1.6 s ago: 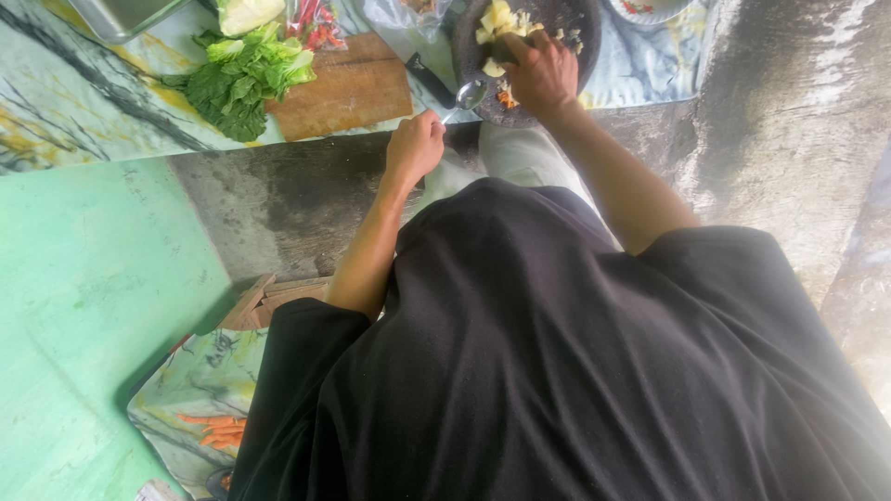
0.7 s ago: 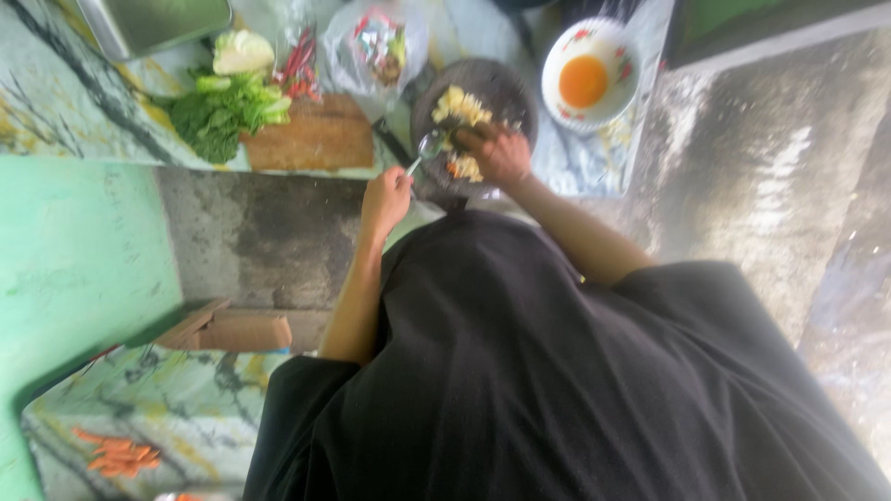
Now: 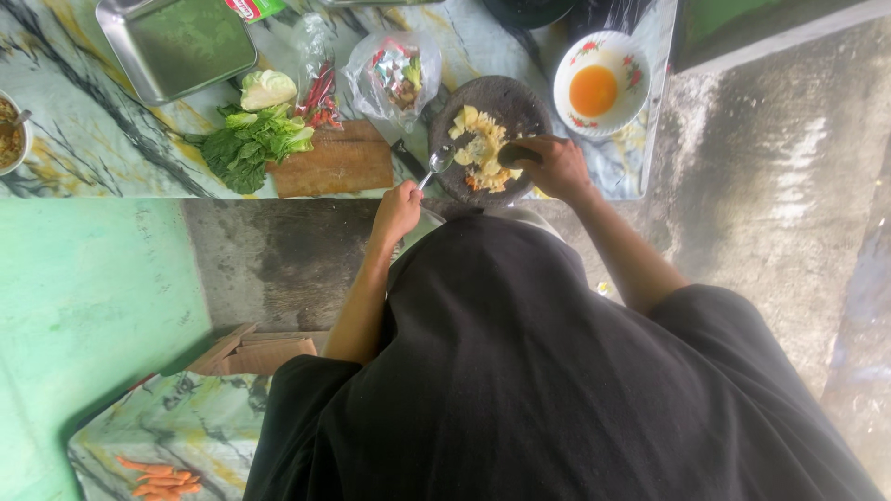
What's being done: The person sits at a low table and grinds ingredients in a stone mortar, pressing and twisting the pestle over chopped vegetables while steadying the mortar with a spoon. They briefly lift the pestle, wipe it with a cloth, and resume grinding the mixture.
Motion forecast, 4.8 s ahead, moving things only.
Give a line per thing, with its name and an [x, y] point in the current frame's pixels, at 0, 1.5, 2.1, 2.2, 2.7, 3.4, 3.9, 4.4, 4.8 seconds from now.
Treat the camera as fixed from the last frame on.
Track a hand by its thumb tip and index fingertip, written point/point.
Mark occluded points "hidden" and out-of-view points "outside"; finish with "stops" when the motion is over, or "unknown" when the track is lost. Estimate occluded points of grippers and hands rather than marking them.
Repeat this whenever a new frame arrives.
dark stone pestle: [519, 153] [527, 143] [520, 158] [520, 153] [517, 142] [502, 138] [487, 105] [485, 121] [480, 109]
right hand: [518, 164]/[515, 145] [527, 146]/[527, 128] [519, 163]/[514, 152] [518, 150]/[521, 142] [512, 140]/[509, 130] [499, 142]/[499, 126] [486, 103]/[488, 89] [482, 120]/[481, 108] [483, 107]/[477, 97]

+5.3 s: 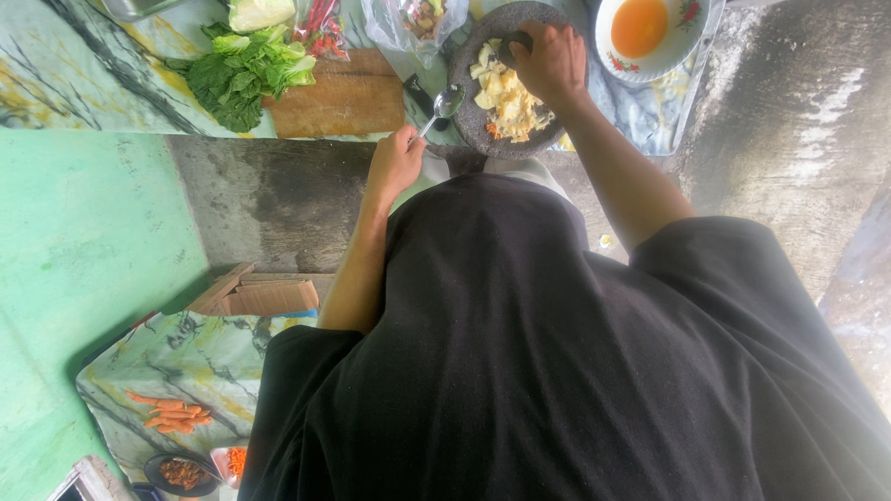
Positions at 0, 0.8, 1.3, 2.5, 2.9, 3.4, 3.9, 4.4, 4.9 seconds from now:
dark stone pestle: [517, 47] [492, 57] [506, 51] [509, 59] [486, 74] [500, 45] [494, 69] [489, 66] [487, 79]
right hand: [513, 42]/[520, 28] [491, 62]/[490, 41] [507, 48]/[506, 36] [511, 58]/[509, 45] [488, 78]/[481, 65] [502, 41]/[504, 25] [495, 72]/[489, 57] [488, 73]/[483, 67] [488, 82]/[482, 74]

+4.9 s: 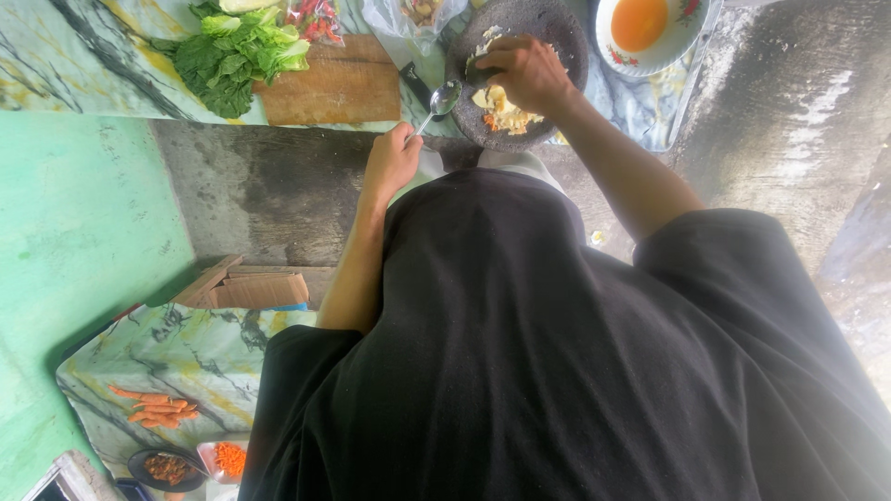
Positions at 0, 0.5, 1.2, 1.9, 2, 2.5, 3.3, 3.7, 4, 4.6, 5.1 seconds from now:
dark stone pestle: [484, 70] [492, 54] [481, 72] [496, 47] [486, 46] [494, 54] [491, 61] [517, 65] [511, 99] [528, 47] [524, 54]
right hand: [485, 73]/[480, 64] [494, 64]/[490, 53] [485, 83]/[479, 67] [496, 43]/[496, 29] [487, 47]/[485, 33] [502, 55]/[499, 40] [487, 79]/[497, 46] [520, 76]/[520, 52] [505, 108]/[493, 87] [522, 53]/[525, 22] [523, 60]/[526, 51]

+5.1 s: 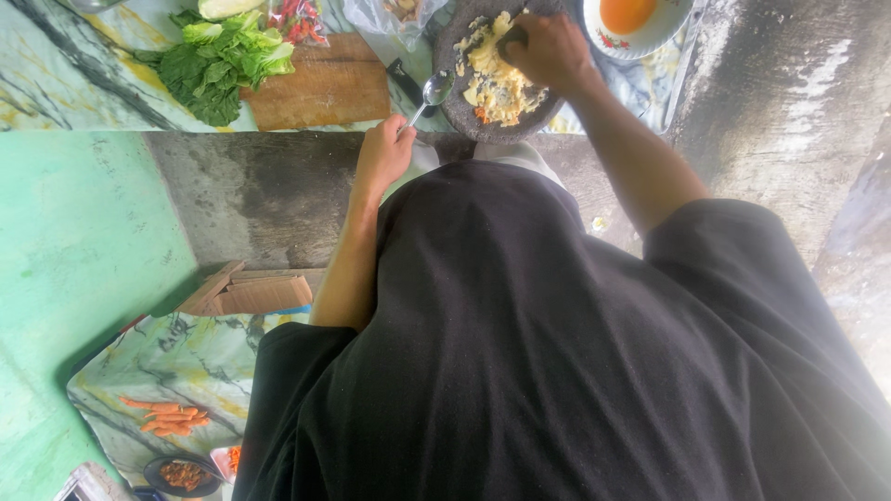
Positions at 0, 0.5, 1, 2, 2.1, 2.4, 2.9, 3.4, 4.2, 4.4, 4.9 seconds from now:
dark stone pestle: [514, 42] [512, 32] [503, 48] [515, 41] [518, 32] [509, 25] [525, 42] [522, 73] [532, 75] [537, 53] [509, 60]
right hand: [513, 49]/[516, 39] [509, 39]/[494, 27] [498, 60]/[490, 30] [514, 41]/[515, 28] [515, 25]/[520, 17] [511, 38]/[508, 12] [526, 58]/[521, 28] [527, 81]/[519, 59] [530, 86]/[529, 59] [531, 48]/[538, 32] [506, 77]/[505, 50]

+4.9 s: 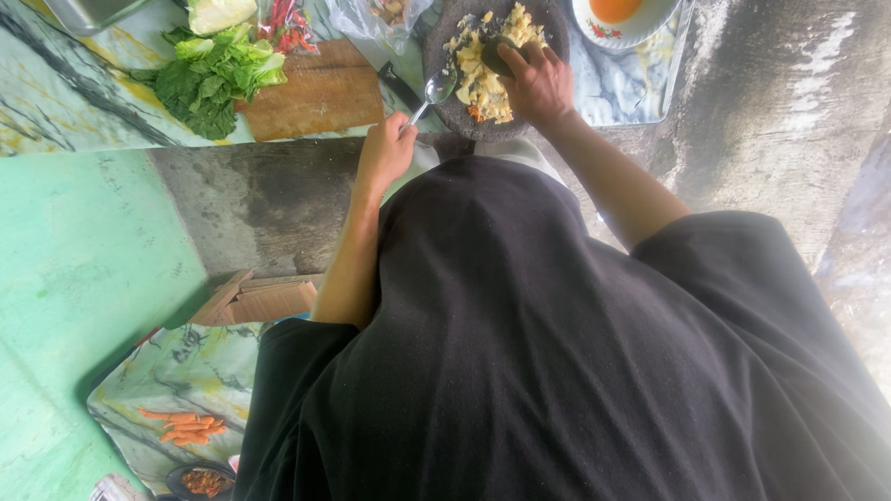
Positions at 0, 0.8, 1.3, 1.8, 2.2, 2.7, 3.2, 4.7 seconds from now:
dark stone pestle: [501, 56] [496, 45] [492, 36] [468, 54] [497, 15] [490, 40] [479, 27] [488, 79]
metal spoon: [427, 100] [424, 105] [423, 102] [416, 114] [417, 115] [421, 111] [420, 112] [438, 84]
left hand: [413, 125]/[408, 127] [411, 130]/[406, 132] [410, 129]/[406, 133] [405, 139]/[400, 142] [405, 140]/[401, 142] [410, 137]/[404, 140] [409, 136]/[403, 138] [424, 105]/[420, 108]
right hand: [499, 73]/[497, 46] [490, 55]/[493, 24] [488, 40]/[490, 17] [470, 72]/[465, 44] [494, 14]/outside [493, 53]/[490, 25] [480, 33]/[479, 8] [482, 94]/[486, 67]

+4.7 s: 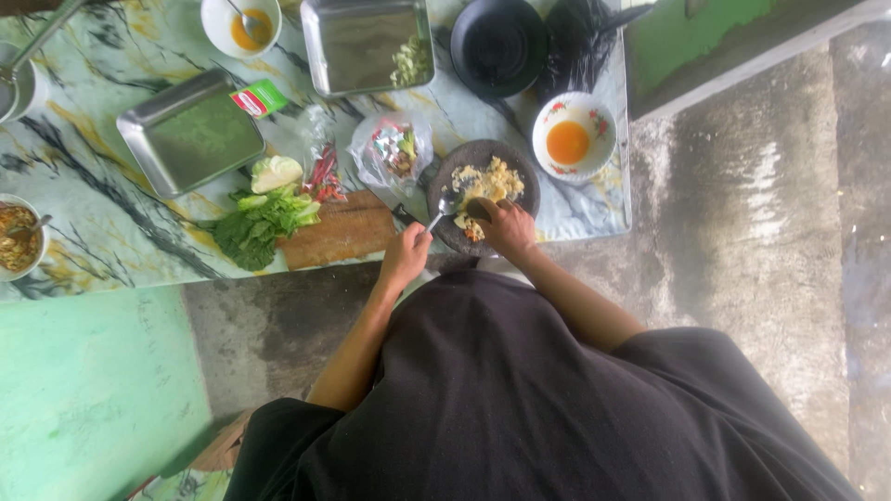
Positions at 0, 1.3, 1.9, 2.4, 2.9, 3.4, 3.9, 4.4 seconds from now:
dark stone pestle: [480, 209] [490, 193] [486, 193] [487, 190] [489, 190] [493, 192] [498, 168] [494, 185]
metal spoon: [440, 214] [461, 207] [461, 199] [463, 196] [460, 206] [452, 210] stops
left hand: [430, 231]/[427, 234] [452, 226]/[447, 230] [456, 221]/[454, 228] [460, 215]/[458, 227] [454, 224]/[453, 233] [448, 228]/[449, 236] stops
right hand: [477, 220]/[478, 200] [481, 204]/[484, 182] [472, 200]/[484, 182] [474, 195]/[487, 183] [479, 197]/[484, 183] [482, 198]/[486, 179] [486, 176]/[491, 152] [483, 190]/[485, 168]

